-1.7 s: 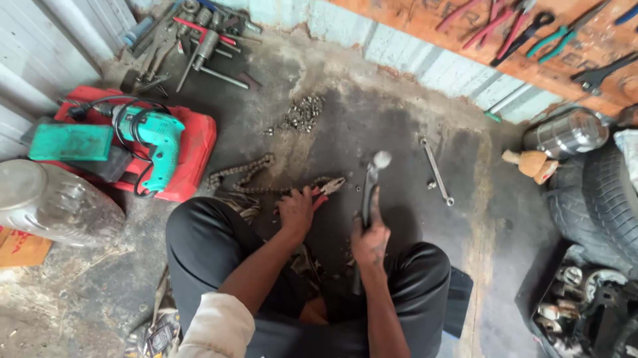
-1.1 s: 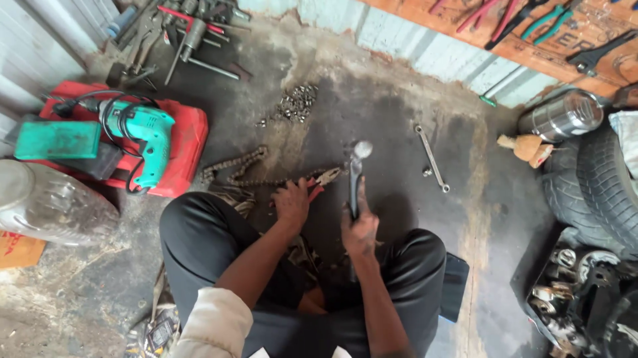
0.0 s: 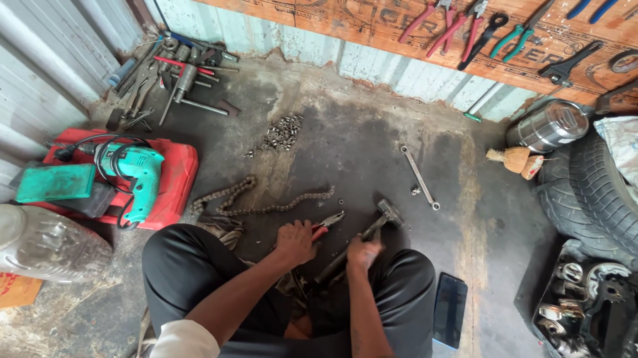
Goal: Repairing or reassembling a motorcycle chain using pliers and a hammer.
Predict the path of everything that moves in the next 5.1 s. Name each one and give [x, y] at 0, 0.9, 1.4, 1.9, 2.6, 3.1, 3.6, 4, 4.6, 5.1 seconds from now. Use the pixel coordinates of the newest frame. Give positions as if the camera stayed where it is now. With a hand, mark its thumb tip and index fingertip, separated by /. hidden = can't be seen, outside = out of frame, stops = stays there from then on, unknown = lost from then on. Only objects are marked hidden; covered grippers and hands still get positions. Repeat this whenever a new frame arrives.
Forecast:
red-handled combination pliers: [319, 229] [323, 235] [332, 226] [318, 222] [314, 227] [291, 232] [322, 228] [320, 220] [313, 220] [315, 220]
motorcycle chain: [225, 205] [234, 191] [224, 201] [226, 193] [243, 202] [239, 201] [239, 201] [244, 193] stops
left hand: [309, 242]/[303, 227] [315, 191]/[311, 182] [305, 183]/[299, 185] [306, 180]/[300, 179] [348, 153]/[349, 167] [350, 162]/[339, 179] [302, 181]/[306, 184] [310, 178]/[309, 179] stops
right hand: [359, 234]/[377, 229] [326, 229]/[325, 236] [327, 249]/[316, 235] [324, 242]/[313, 236] [313, 238]/[306, 242] [289, 243]/[288, 237] [328, 248]/[325, 240] [327, 242]/[325, 236] [322, 237]/[308, 244] [324, 240]/[309, 245]

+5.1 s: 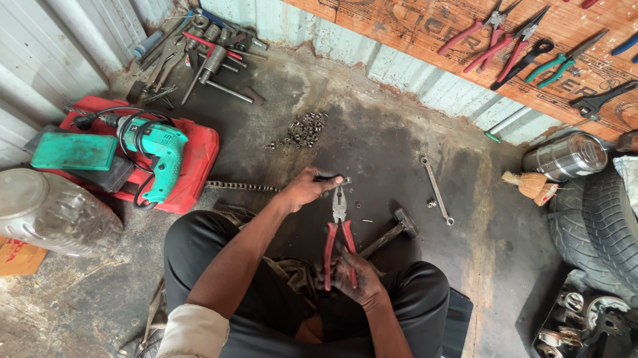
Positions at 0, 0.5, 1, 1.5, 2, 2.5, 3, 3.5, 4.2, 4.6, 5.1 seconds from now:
left hand: [341, 181]/[336, 183] [343, 183]/[331, 185] [337, 186]/[311, 176] [343, 183]/[324, 181] [342, 177]/[338, 185] [347, 178]/[338, 187] [346, 179]/[341, 186] [345, 182]/[337, 186] [346, 182]/[342, 189] [346, 183]/[346, 187] [348, 196]/[346, 178]
right hand: [347, 248]/[329, 250] [343, 243]/[328, 256] [330, 249]/[339, 231] [339, 250]/[326, 250] [338, 252]/[329, 253] [333, 248]/[337, 263] [335, 250]/[329, 254] [338, 253]/[338, 245] [342, 249]/[333, 250] [347, 247]/[324, 242] [337, 248]/[330, 253]

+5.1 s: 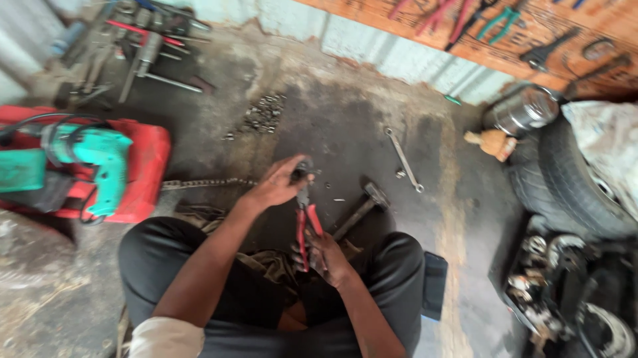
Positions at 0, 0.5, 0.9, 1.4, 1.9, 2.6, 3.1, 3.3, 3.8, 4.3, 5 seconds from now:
left hand: [311, 176]/[307, 159] [302, 171]/[300, 158] [303, 175]/[295, 165] [298, 173]/[296, 161] [300, 172]/[300, 160] [298, 170]/[298, 167] [300, 165]/[300, 172] [301, 166]/[298, 167] [303, 167]/[307, 169] stops
right hand: [307, 231]/[300, 236] [304, 227]/[298, 233] [300, 229]/[296, 236] [299, 228]/[297, 229] [305, 228]/[293, 231] [309, 233]/[301, 237] [309, 236]/[299, 240] [308, 234]/[295, 238] [305, 234]/[290, 235] [305, 234]/[286, 237] [309, 230]/[296, 242]

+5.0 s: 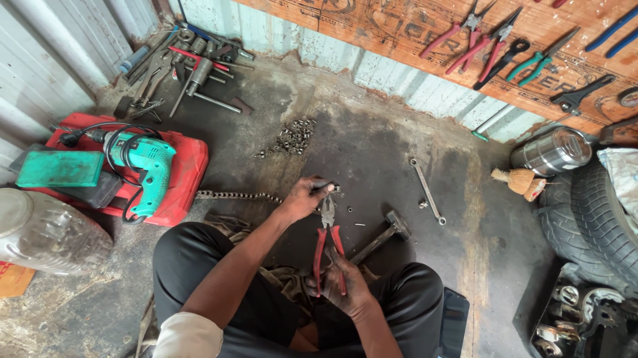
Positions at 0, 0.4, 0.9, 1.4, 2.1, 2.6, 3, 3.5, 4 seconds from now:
red-handled combination pliers: [328, 232] [336, 227] [338, 229] [335, 230] [340, 229] [338, 222] [337, 222] [340, 224] [347, 221]
motorcycle chain: [264, 196] [265, 195] [266, 200] [267, 209] [253, 227] stops
left hand: [332, 188]/[332, 188] [341, 214]/[319, 180] [353, 223]/[321, 187] [347, 212]/[322, 192] [345, 205]/[334, 185] [320, 189]/[319, 179] [319, 182]/[313, 181] [328, 187]/[332, 179] [330, 190]/[334, 184]
right hand: [335, 248]/[320, 258] [342, 243]/[330, 256] [343, 246]/[326, 255] [337, 248]/[324, 254] [347, 249]/[336, 249] [335, 243]/[330, 244] [328, 239]/[346, 217] [330, 239]/[352, 220] [337, 235]/[363, 216]

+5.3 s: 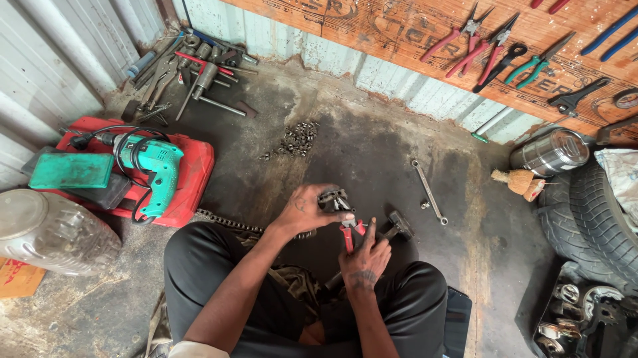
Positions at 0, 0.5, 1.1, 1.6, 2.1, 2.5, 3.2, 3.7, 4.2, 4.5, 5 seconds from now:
red-handled combination pliers: [349, 227] [346, 230] [345, 236] [345, 231] [353, 233] [351, 247] [328, 251] stops
motorcycle chain: [255, 229] [258, 230] [253, 221] [250, 221] [270, 163] [278, 163] [278, 160] [275, 162] [280, 160] stops
small metal chain roller: [353, 210] [353, 210] [353, 210] [353, 210] [353, 210] [353, 210] [353, 210] [336, 204] [338, 204] [337, 204] [355, 210]
left hand: [348, 220]/[337, 191] [350, 226]/[340, 195] [337, 230]/[338, 201] [326, 190]/[326, 191] [313, 200]/[322, 184] [311, 220]/[308, 207] [310, 216]/[312, 214] [308, 211]/[309, 204] [307, 214]/[307, 208] stops
right hand: [351, 246]/[375, 219] [344, 249]/[362, 232] [324, 269]/[331, 249] [341, 239]/[333, 237] [348, 236]/[338, 241] [342, 247]/[339, 252] [321, 256]/[335, 269] [337, 210]/[343, 200] [343, 207]/[343, 197] [339, 208]/[339, 198] [356, 210]/[358, 198]

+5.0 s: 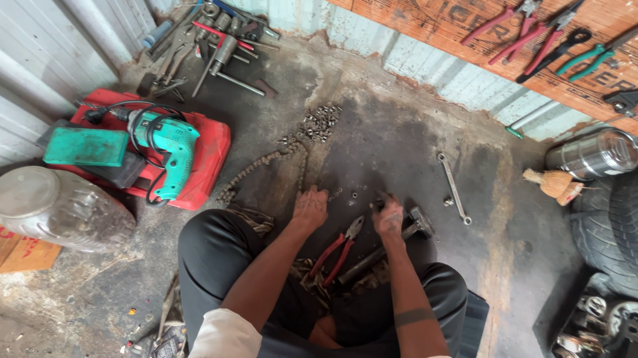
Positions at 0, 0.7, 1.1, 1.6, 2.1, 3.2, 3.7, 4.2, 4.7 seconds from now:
motorcycle chain: [297, 145] [298, 146] [299, 146] hidden hidden [337, 147] [333, 151] stops
small metal chain roller: [375, 205] [359, 195] hidden hidden hidden [405, 226] [399, 223] stops
left hand: [321, 206]/[323, 199] [325, 212]/[324, 199] [325, 213]/[323, 200] [394, 226]/[393, 221] [448, 277]/[451, 273] [398, 225]/[396, 214] [390, 224]/[390, 206] [394, 223]/[392, 212] [395, 224]/[389, 214]
right hand: [373, 203]/[376, 190] [361, 198]/[362, 188] [358, 208]/[360, 185] [446, 252]/[447, 255] [452, 282]/[451, 288] [400, 234]/[410, 220] [394, 231]/[402, 215] stops

